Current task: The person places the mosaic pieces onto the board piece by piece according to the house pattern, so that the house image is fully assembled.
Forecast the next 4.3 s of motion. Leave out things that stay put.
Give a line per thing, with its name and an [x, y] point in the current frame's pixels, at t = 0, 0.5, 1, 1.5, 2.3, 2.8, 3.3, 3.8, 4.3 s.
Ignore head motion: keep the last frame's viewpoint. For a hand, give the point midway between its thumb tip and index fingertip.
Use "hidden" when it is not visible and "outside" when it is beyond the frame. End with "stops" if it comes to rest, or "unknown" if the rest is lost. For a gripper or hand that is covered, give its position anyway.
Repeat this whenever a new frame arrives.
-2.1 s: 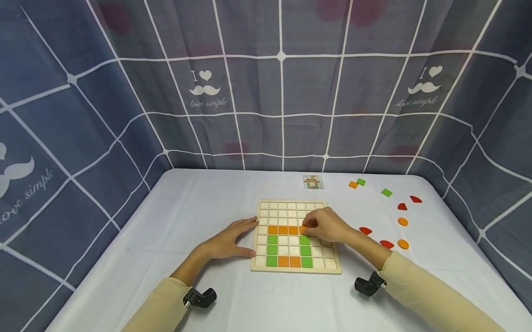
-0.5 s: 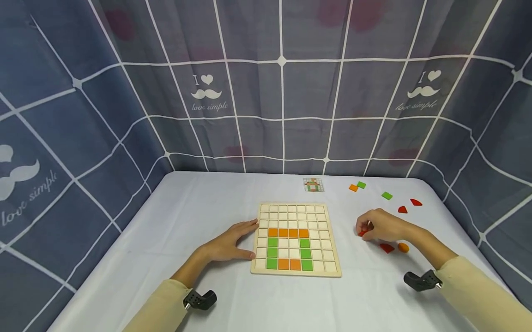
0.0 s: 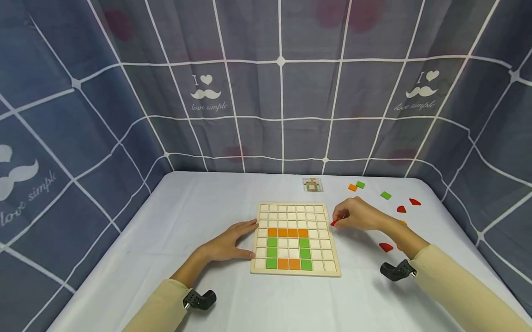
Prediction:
red quarter-circle tile: [335, 222] [301, 224] [272, 225] [262, 232] stops
right hand: [335, 229] [300, 226] [272, 226] [260, 234] [276, 225] [309, 223] [350, 233] [383, 248] [380, 247]

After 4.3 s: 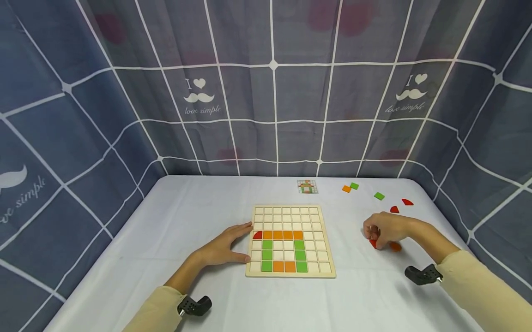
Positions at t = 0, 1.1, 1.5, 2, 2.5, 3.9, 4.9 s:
red quarter-circle tile: [374, 243] [321, 230] [311, 233] stops
right hand: [374, 247] [321, 233] [307, 233] [304, 236] [306, 236] [393, 208] [383, 198]

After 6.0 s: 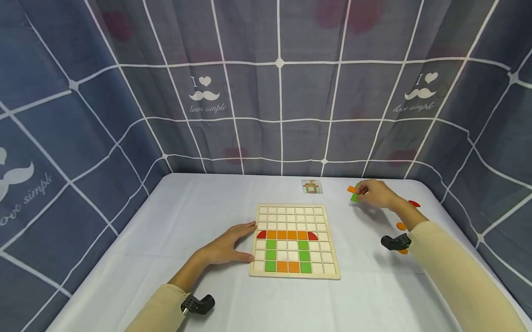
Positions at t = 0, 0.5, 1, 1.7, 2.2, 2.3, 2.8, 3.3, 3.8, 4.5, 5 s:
green square tile: [355, 197] [323, 205] [296, 218] [281, 225] stops
right hand: [357, 198] [324, 206] [294, 216] [277, 225] [281, 226] [282, 225] [300, 210] [333, 192] [362, 185] [363, 186] [365, 188]

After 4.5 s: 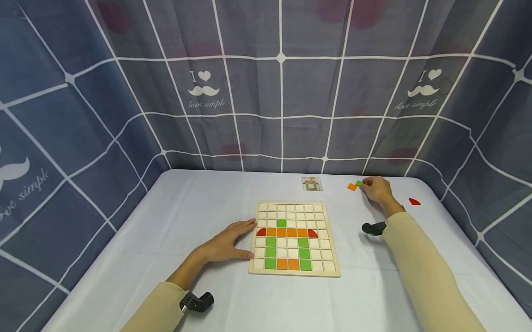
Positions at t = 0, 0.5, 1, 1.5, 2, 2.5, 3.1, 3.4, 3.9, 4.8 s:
green square tile: [360, 184] [362, 184] [358, 178] [346, 187] [330, 197] [312, 206] [295, 219] [292, 222] stops
right hand: [363, 184] [366, 186] [361, 179] [348, 187] [332, 197] [313, 208] [295, 220] [292, 224] [291, 224] [343, 210]

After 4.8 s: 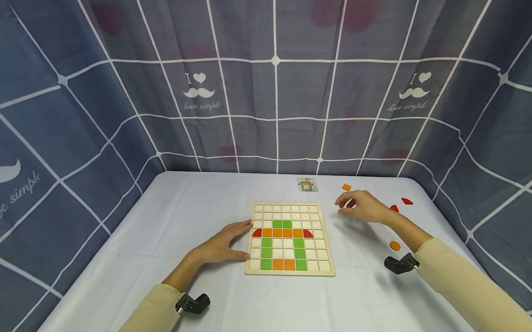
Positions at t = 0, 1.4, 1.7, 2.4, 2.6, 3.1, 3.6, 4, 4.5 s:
red quarter-circle tile: [394, 208] [391, 208] [381, 206] [340, 204] [329, 205] [297, 209] [269, 218] [267, 223] [268, 224]
right hand: [338, 210] [394, 210] [383, 207] [341, 204] [331, 205] [296, 209] [268, 217] [265, 223] [266, 223]

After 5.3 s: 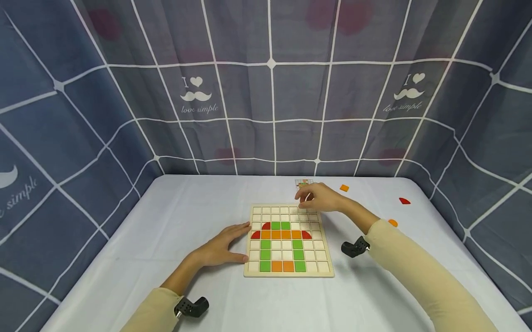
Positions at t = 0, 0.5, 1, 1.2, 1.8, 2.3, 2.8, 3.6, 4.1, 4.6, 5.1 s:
red quarter-circle tile: [405, 201] [405, 201] [405, 201] [405, 201] [405, 201] [404, 201] [406, 201] [371, 203] [353, 208] [331, 215] [308, 220]
right hand: [296, 204] [325, 197] [356, 194] [370, 194] [397, 199] [406, 202] [405, 205] [370, 205] [353, 210] [332, 216] [307, 221]

